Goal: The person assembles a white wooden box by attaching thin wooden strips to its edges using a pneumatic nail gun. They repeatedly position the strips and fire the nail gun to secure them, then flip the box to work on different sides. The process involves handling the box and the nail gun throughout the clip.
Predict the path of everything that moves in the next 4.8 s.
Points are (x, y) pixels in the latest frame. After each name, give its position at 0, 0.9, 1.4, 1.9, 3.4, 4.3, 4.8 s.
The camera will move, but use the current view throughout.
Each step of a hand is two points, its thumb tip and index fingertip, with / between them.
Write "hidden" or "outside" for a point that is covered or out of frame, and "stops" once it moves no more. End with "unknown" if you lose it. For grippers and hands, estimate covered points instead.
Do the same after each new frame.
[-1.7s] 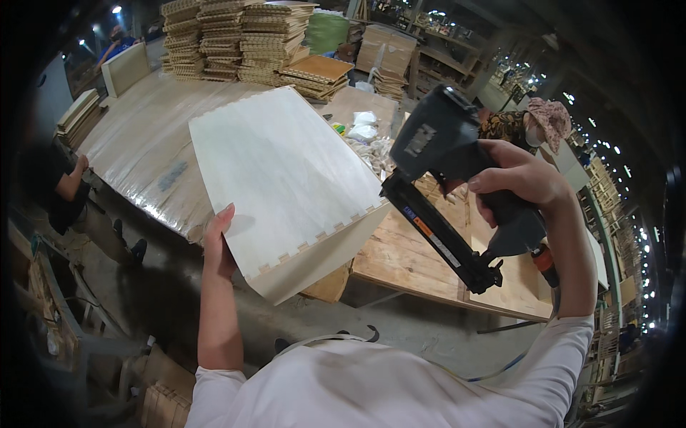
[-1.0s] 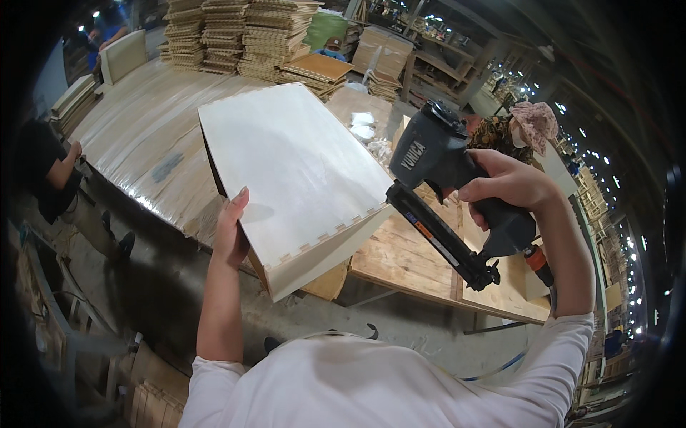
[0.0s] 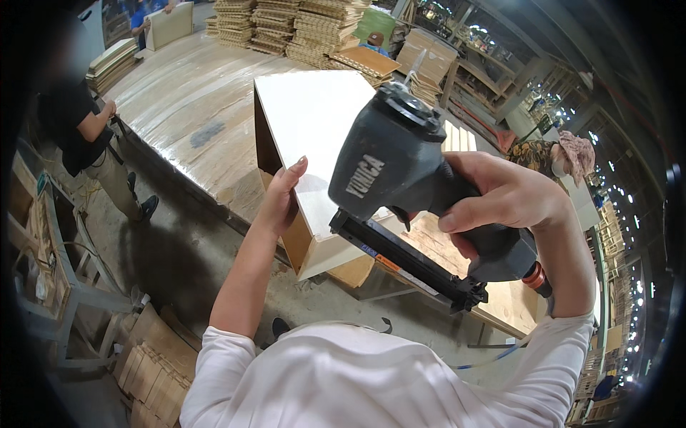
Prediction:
white wooden box: (311, 166) (313, 175) (303, 130) (369, 113) (357, 164) (349, 161) (331, 160)
gray pneumatic nail gun: (418, 193) (477, 255) (443, 273) (448, 273) (499, 200) (459, 187) (425, 172)
left hand: (302, 157)/(320, 157) (246, 184)/(263, 173) (316, 118)/(318, 115) (400, 178)/(413, 187) (309, 238)/(299, 223) (311, 239)/(299, 219) (316, 240)/(301, 229)
right hand: (443, 225)/(427, 210) (484, 257)/(487, 244) (450, 268)/(453, 264) (448, 266)/(454, 260) (510, 189)/(508, 188) (475, 187)/(465, 175) (446, 178)/(438, 169)

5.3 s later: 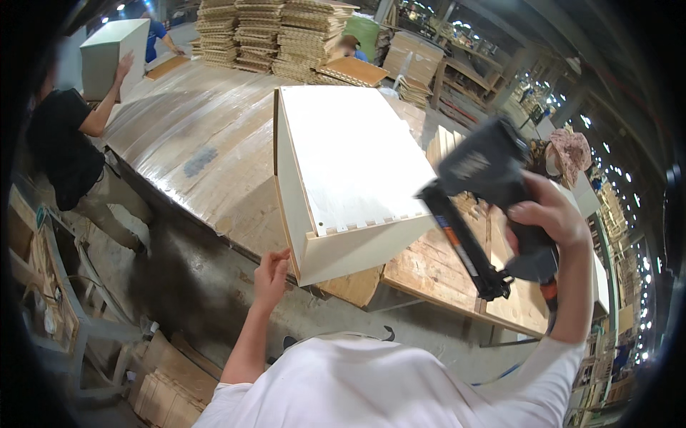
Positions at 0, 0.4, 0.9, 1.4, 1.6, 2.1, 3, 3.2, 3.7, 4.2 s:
white wooden box: (348, 182) (363, 184) (323, 186) (276, 206) (281, 202) (318, 176) (325, 191) (328, 197) (344, 192) (350, 192)
gray pneumatic nail gun: (491, 203) (483, 271) (450, 275) stops
white plastic glue bag: (394, 177) (394, 177) (394, 177) (394, 177) (394, 177) (394, 177) (467, 156) (477, 160) (318, 220) (292, 218)
left hand: (287, 258)/(284, 257) (279, 172)/(279, 179) (266, 118)/(279, 117) (173, 221)/(169, 215) (177, 200)/(170, 199) (250, 167)/(237, 174) (250, 206)/(240, 214) (257, 222)/(247, 226) (283, 263)/(264, 236) (299, 267)/(267, 234)
right hand: (513, 210)/(496, 189) (483, 265)/(488, 259) (429, 265)/(444, 257) (377, 221)/(362, 216) (389, 210)/(371, 206) (395, 187)/(390, 193) (479, 156)/(467, 148) (485, 157)/(470, 144) (306, 220)/(308, 212) (285, 226)/(295, 214)

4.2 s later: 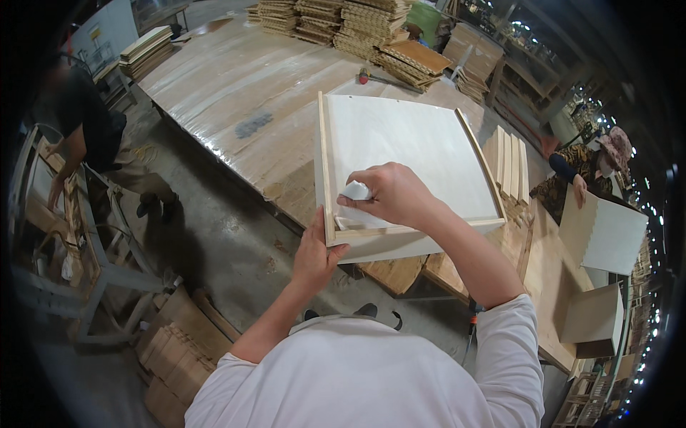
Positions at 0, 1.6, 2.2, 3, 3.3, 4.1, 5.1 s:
white wooden box: (405, 177) (384, 178) (376, 181) (383, 173) stops
white plastic glue bag: (356, 195) (510, 199) (456, 179) hidden hidden hidden hidden
thin wooden strip: hidden hidden hidden (508, 142) (446, 122) (416, 173) (405, 206)
left hand: (349, 245)/(320, 206) (327, 236)/(296, 205) (310, 248)/(281, 210) (382, 215)/(359, 181) (493, 162)/(472, 125) (467, 232)/(466, 214) (408, 218)/(405, 192)
right hand: (346, 201)/(357, 190) (503, 193)/(505, 196) (466, 170)/(477, 164) (534, 203)/(527, 198) (491, 225)/(478, 208) (485, 212)/(481, 180) (465, 220)/(453, 199)

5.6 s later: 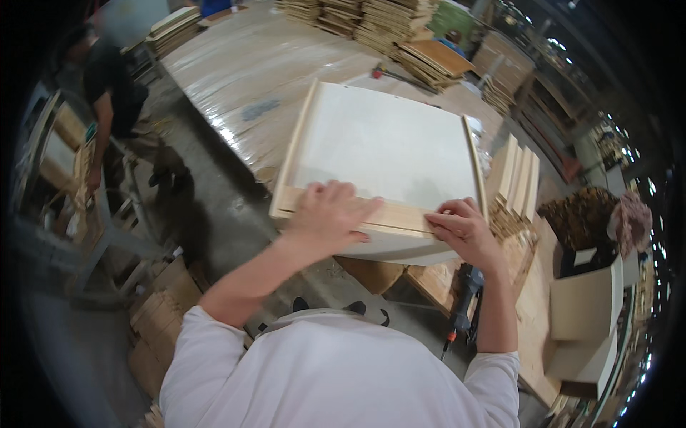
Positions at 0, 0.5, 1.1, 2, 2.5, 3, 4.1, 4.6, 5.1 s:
white wooden box: (381, 171) (365, 175) (366, 160) (363, 157) (362, 160) (372, 154) (378, 148) stops
gray pneumatic nail gun: (466, 297) (466, 297) (479, 295) (468, 278) (464, 280) (490, 281) (486, 251) (469, 247) (470, 249)
thin wooden strip: (377, 213) (367, 216) (384, 218) (396, 224) (394, 224) (426, 195) (437, 178) stops
left hand: (363, 241)/(378, 201) (328, 231)/(344, 197) (412, 251)/(432, 233) (408, 250)/(411, 238) (405, 250)/(410, 236) (452, 204)/(462, 190) (447, 183)/(457, 167) (418, 193)/(427, 179) (420, 193)/(429, 178)
right hand: (439, 231)/(431, 215) (455, 253)/(466, 236) (467, 301)/(487, 288) (468, 300)/(462, 293) (465, 302)/(460, 299) (482, 298)/(474, 296) (479, 254)/(470, 258) (459, 254)/(451, 253) (459, 254)/(453, 254)

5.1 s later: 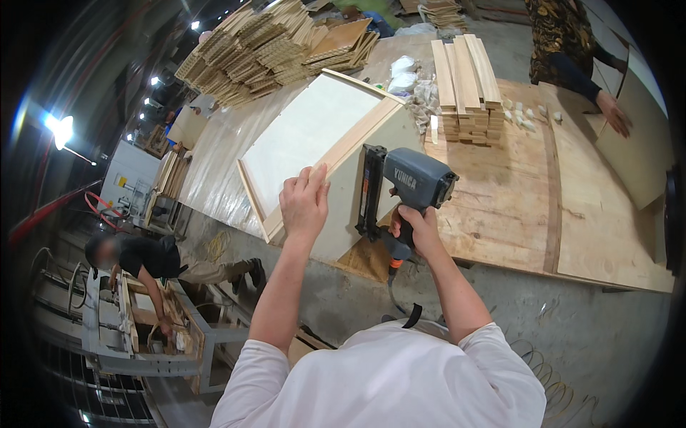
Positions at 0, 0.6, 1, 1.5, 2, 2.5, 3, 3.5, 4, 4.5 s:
white wooden box: (325, 163) (325, 157) (324, 159) (323, 158) (320, 161) (320, 168) (317, 184) (317, 186) (304, 182) (305, 187)
gray pneumatic nail gun: (404, 195) (383, 215) (384, 213) (360, 253) (361, 252) (413, 261) (423, 286) (412, 288) (486, 221) (485, 201)
thin wooden strip: (330, 160) (328, 154) (328, 152) (322, 162) (320, 164) (328, 168) (338, 176) (328, 179) (319, 186) (316, 191)
left hand: (326, 184)/(325, 167) (303, 211)/(297, 193) (306, 209)/(300, 192) (298, 236)/(279, 201) (298, 236)/(283, 201) (279, 214)/(267, 203) (326, 238)/(309, 231) (313, 236)/(308, 234) (246, 219)/(232, 213) (265, 228)/(245, 222)
right hand: (401, 207)/(398, 210) (376, 235)/(373, 244) (372, 233)/(366, 224) (345, 281)/(345, 274) (339, 281)/(340, 275) (362, 303)/(363, 292) (367, 311)/(368, 299) (359, 310)/(365, 297) (449, 250)/(481, 216) (456, 221)/(462, 197)

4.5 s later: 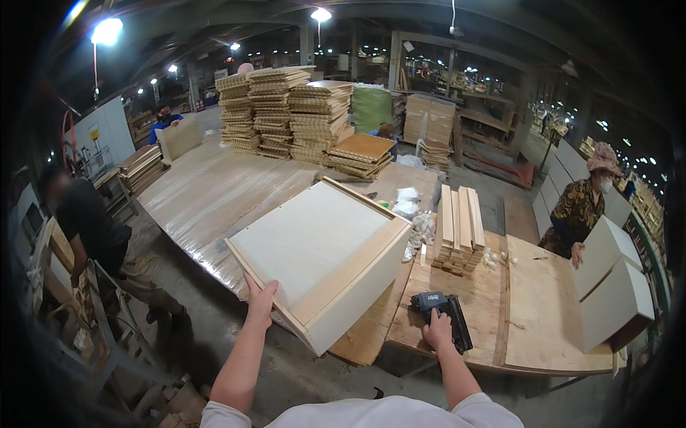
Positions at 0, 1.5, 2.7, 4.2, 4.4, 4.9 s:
white wooden box: (319, 262) (569, 304) (547, 292) stops
gray pneumatic nail gun: (442, 317) (427, 324) (427, 324) (452, 312) stops
thin wooden strip: (349, 270) (557, 353) (579, 309) hidden hidden hidden
left hand: (275, 283)/(246, 267) (532, 283)/(524, 268) (349, 325)/(345, 319) (327, 367)/(333, 339) stops
right hand: (428, 325)/(436, 307) (561, 377)/(565, 358) (564, 342)/(573, 345) (429, 316)/(447, 315) stops

